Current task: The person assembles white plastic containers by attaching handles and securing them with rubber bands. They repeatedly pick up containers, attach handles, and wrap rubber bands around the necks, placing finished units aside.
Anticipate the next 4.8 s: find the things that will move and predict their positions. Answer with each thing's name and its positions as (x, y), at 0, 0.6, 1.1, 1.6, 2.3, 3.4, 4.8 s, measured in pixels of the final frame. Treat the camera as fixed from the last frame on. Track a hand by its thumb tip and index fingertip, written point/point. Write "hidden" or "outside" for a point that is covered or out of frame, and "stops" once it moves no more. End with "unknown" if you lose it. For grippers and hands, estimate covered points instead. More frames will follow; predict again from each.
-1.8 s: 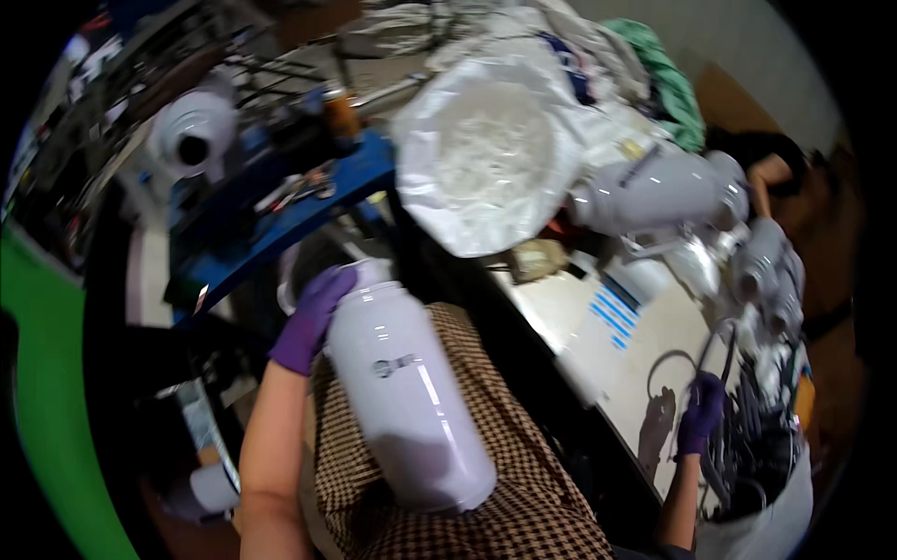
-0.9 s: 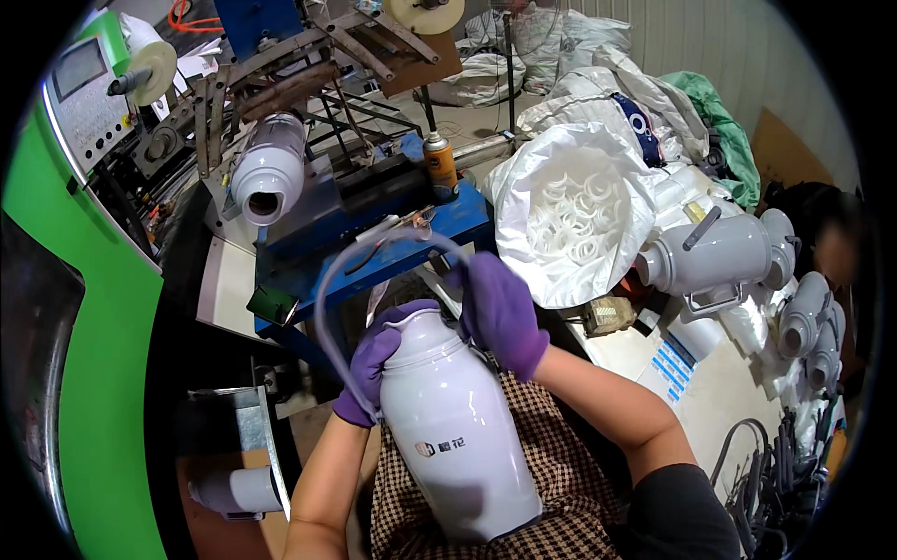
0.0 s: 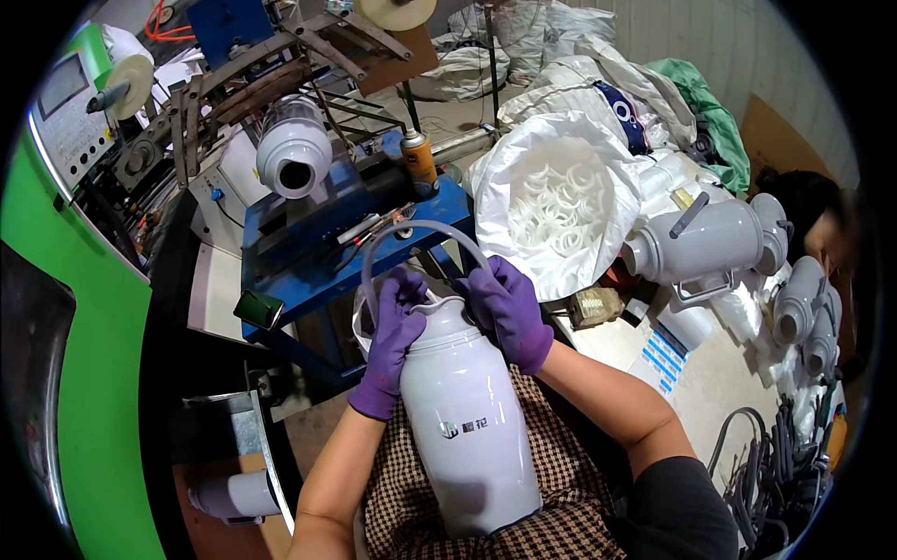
white plastic thermos shell: (467, 420) (463, 414) (478, 413) (489, 408) (473, 416) hidden (682, 182)
white plastic thermos shell: (235, 496) (235, 496) (235, 496) (235, 496) (235, 496) (235, 496) (338, 443)
gray curved carry handle: (418, 224) (442, 169) (449, 217) (421, 219) (414, 228) hidden (706, 193)
left hand: (420, 313)/(412, 271) (400, 314)/(425, 263) (411, 319)/(395, 278) (382, 318)/(404, 308) (377, 316)/(387, 280) (272, 509)/(282, 514) (245, 509)/(245, 485)
right hand: (465, 278)/(467, 287) (502, 261)/(501, 284) (496, 267)/(478, 270) (515, 268)/(489, 287) (487, 267)/(451, 284) (641, 220)/(628, 200) (413, 453)/(398, 358)

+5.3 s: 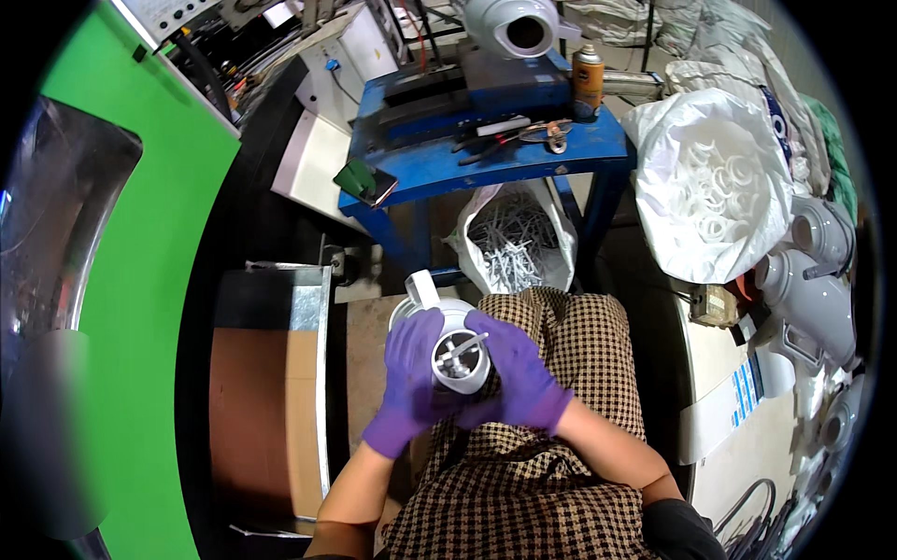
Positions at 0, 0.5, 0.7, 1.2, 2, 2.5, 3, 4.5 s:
white plastic thermos shell: (442, 343) (456, 335) (455, 326) (570, 263) (506, 237) (446, 337) (456, 325) (555, 331)
white rubber ring: hidden hidden hidden hidden hidden (621, 311) (554, 350) hidden
white plastic sprue: (461, 350) (509, 355) hidden hidden hidden hidden hidden hidden
left hand: (476, 387)/(445, 320) (516, 357)/(498, 326) (524, 365)/(518, 338) (588, 334)/(610, 308) (493, 280)/(430, 219) (472, 360)/(447, 326) (497, 343)/(481, 308) (520, 456)/(526, 450)
right hand: (461, 414)/(473, 323) (501, 397)/(496, 362) (506, 400)/(504, 374) (561, 386)/(575, 348) (713, 239)/(713, 230) (638, 315)/(632, 298) (540, 384)/(543, 362) (728, 419)/(739, 411)

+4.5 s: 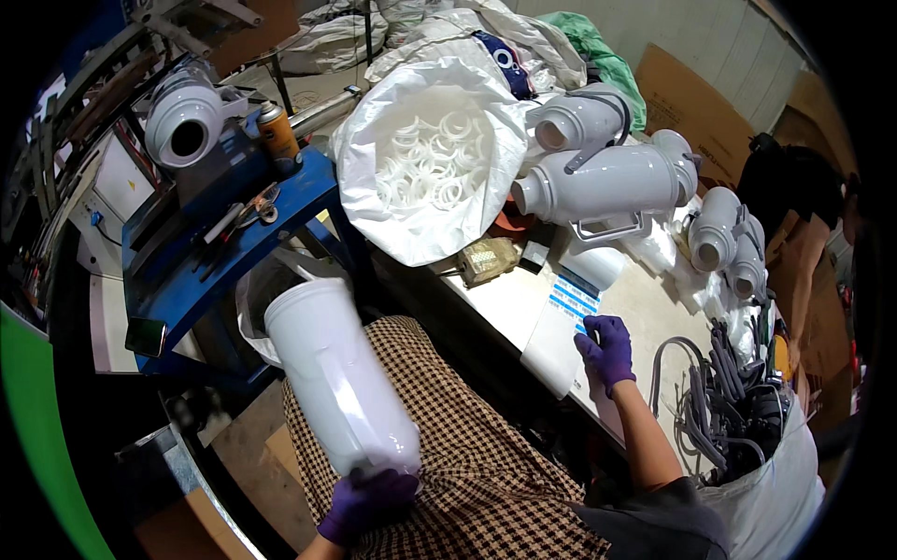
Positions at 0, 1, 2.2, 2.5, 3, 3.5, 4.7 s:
white plastic thermos shell: (343, 381) (341, 392) (132, 387) (157, 166) (188, 111) stops
white plastic thermos shell: (185, 118) (185, 118) (260, 218) (392, 382) (365, 379) (325, 402) (315, 449)
gray curved carry handle: hidden hidden hidden hidden hidden (679, 342) (177, 286)
small blue and white sticker: (583, 328) (312, 325) hidden hidden hidden hidden hidden
left hand: (405, 492)/(404, 485) (402, 484)/(418, 466) (185, 503)/(150, 477) (201, 266)/(180, 229) (281, 259)/(300, 196) (212, 312)/(231, 298) (224, 355)/(258, 323)
right hand: (579, 332)/(586, 317) (307, 313)/(308, 313) (351, 242)/(377, 226) (428, 308)/(432, 272) (366, 252)/(350, 219) (475, 243)/(480, 216) (271, 359)/(266, 341)

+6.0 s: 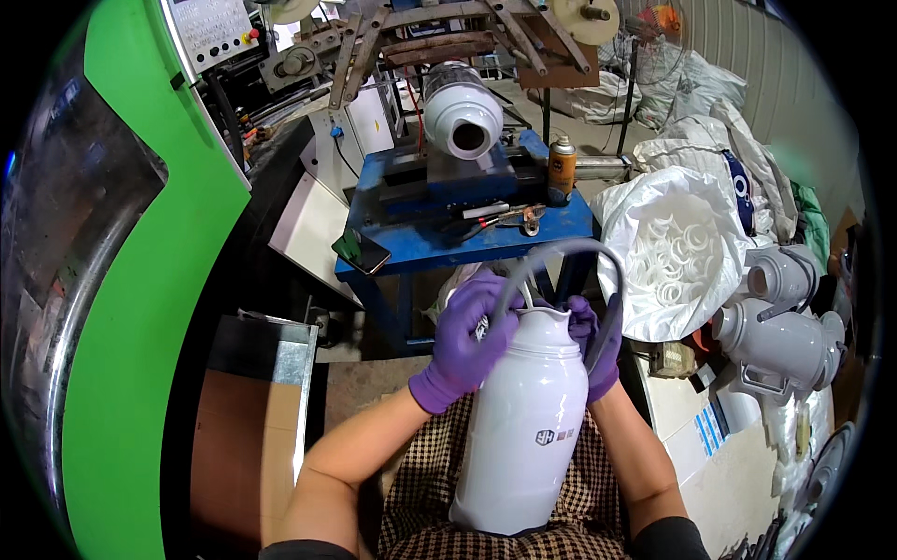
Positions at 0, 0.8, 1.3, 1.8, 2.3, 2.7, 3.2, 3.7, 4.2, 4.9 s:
white plastic thermos shell: (462, 112) (462, 112) (536, 125) (490, 381) (536, 425) (550, 434) (556, 431) (608, 438) (599, 425) (617, 416)
white plastic thermos shell: (521, 420) (792, 340) (828, 427) stops
gray curved carry handle: (568, 245) (834, 372) hidden hidden hidden hidden hidden hidden hidden hidden
gray curved carry handle: hidden hidden hidden hidden hidden hidden (768, 500) (735, 428) (538, 212) (561, 225)
bunch of gray handles: outside outside outside outside (725, 523) stops
left hand: (512, 322)/(516, 312) (510, 283)/(525, 259) (466, 177)/(486, 170) (401, 221)/(401, 214) (456, 274)/(481, 282) (485, 282)/(507, 292) (488, 301)/(498, 305) (519, 304)/(540, 306) (493, 321)/(512, 318) (500, 301)/(508, 273)
right hand: (617, 298)/(573, 292) (789, 430)/(791, 407) (779, 457)/(783, 454) (720, 554)/(720, 559) (755, 547)/(766, 526) unknown

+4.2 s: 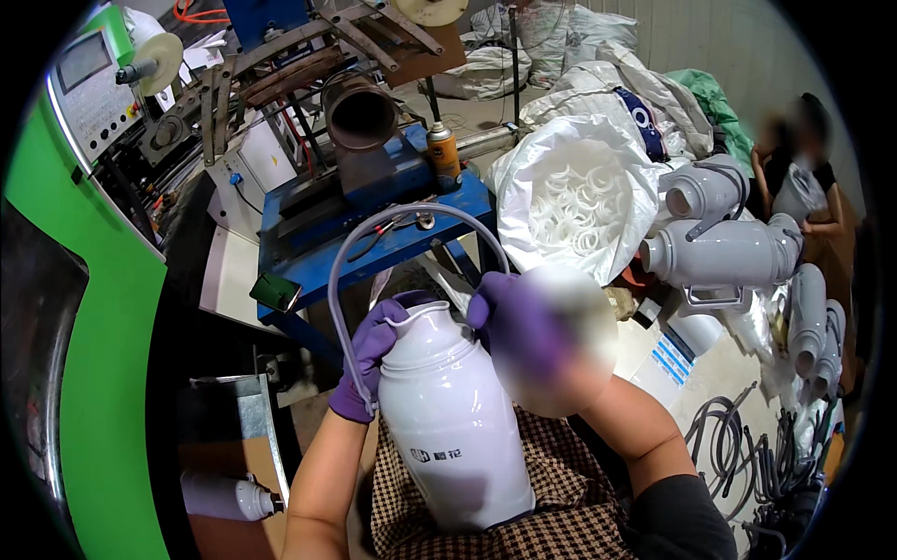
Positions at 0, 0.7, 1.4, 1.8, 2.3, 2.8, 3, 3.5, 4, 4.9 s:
white plastic thermos shell: (454, 420) (473, 404) (432, 424) (444, 418) (815, 225) hidden hidden hidden hidden hidden
white plastic thermos shell: (224, 496) (224, 496) (224, 496) (224, 496) (224, 496) (228, 499) (232, 501) (223, 509) (257, 508) (379, 400)
gray curved carry handle: (399, 210) (439, 213) (604, 414) (495, 234) hidden hidden hidden hidden hidden hidden
left hand: (392, 327)/(412, 318) (395, 305)/(397, 276) (443, 356)/(447, 358) (395, 316)/(424, 319) (303, 417)/(313, 415) (270, 497)/(279, 499) (274, 504)/(275, 501) (220, 549)/(215, 552) (286, 487)/(252, 458) (443, 429)/(423, 401)
right hand: (488, 331)/(483, 335) (487, 272)/(464, 276) (522, 265)/(474, 292) (477, 306)/(453, 300) (778, 303)/(780, 289) (684, 292)/(678, 272) (640, 323)/(632, 310) (603, 346)/(594, 336) (536, 417)/(519, 405) (439, 465)/(424, 438)

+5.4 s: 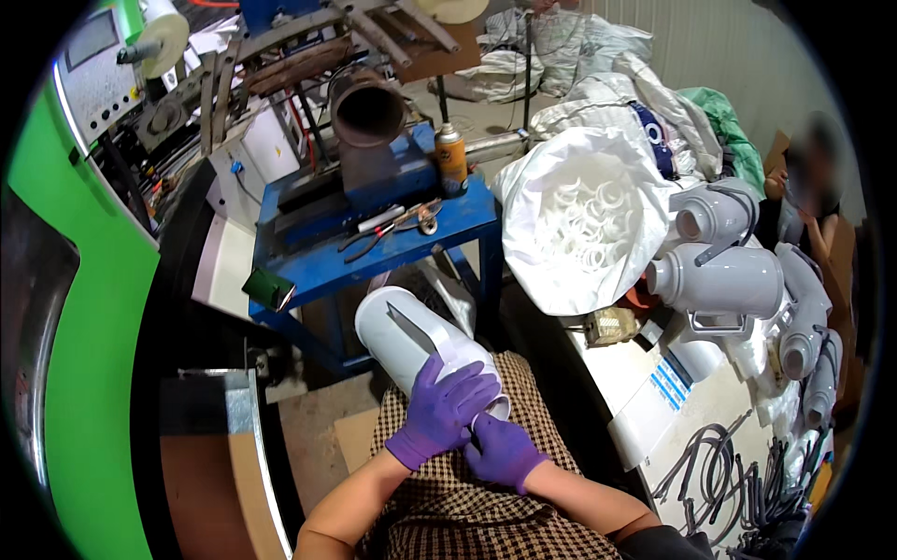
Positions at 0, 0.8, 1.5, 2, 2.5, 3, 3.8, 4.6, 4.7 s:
white plastic thermos shell: (423, 353) (349, 363) (346, 377) (358, 373) (403, 369) (393, 371) (397, 361) (392, 355) (395, 352)
left hand: (480, 413)/(490, 387) (371, 409)/(310, 366) (420, 406)/(395, 364) (437, 420)/(432, 374) (446, 422)/(433, 381) (453, 424)/(444, 386) (452, 419)/(460, 378) (442, 398)/(430, 358) (444, 399)/(439, 359)
right hand: (466, 446)/(467, 415) (596, 258)/(596, 255) (421, 436)/(404, 412) (440, 418)/(427, 410) (430, 427)/(424, 416) (445, 429)/(435, 420) (450, 420)/(443, 411) (444, 412)/(421, 398) (443, 409)/(426, 397)

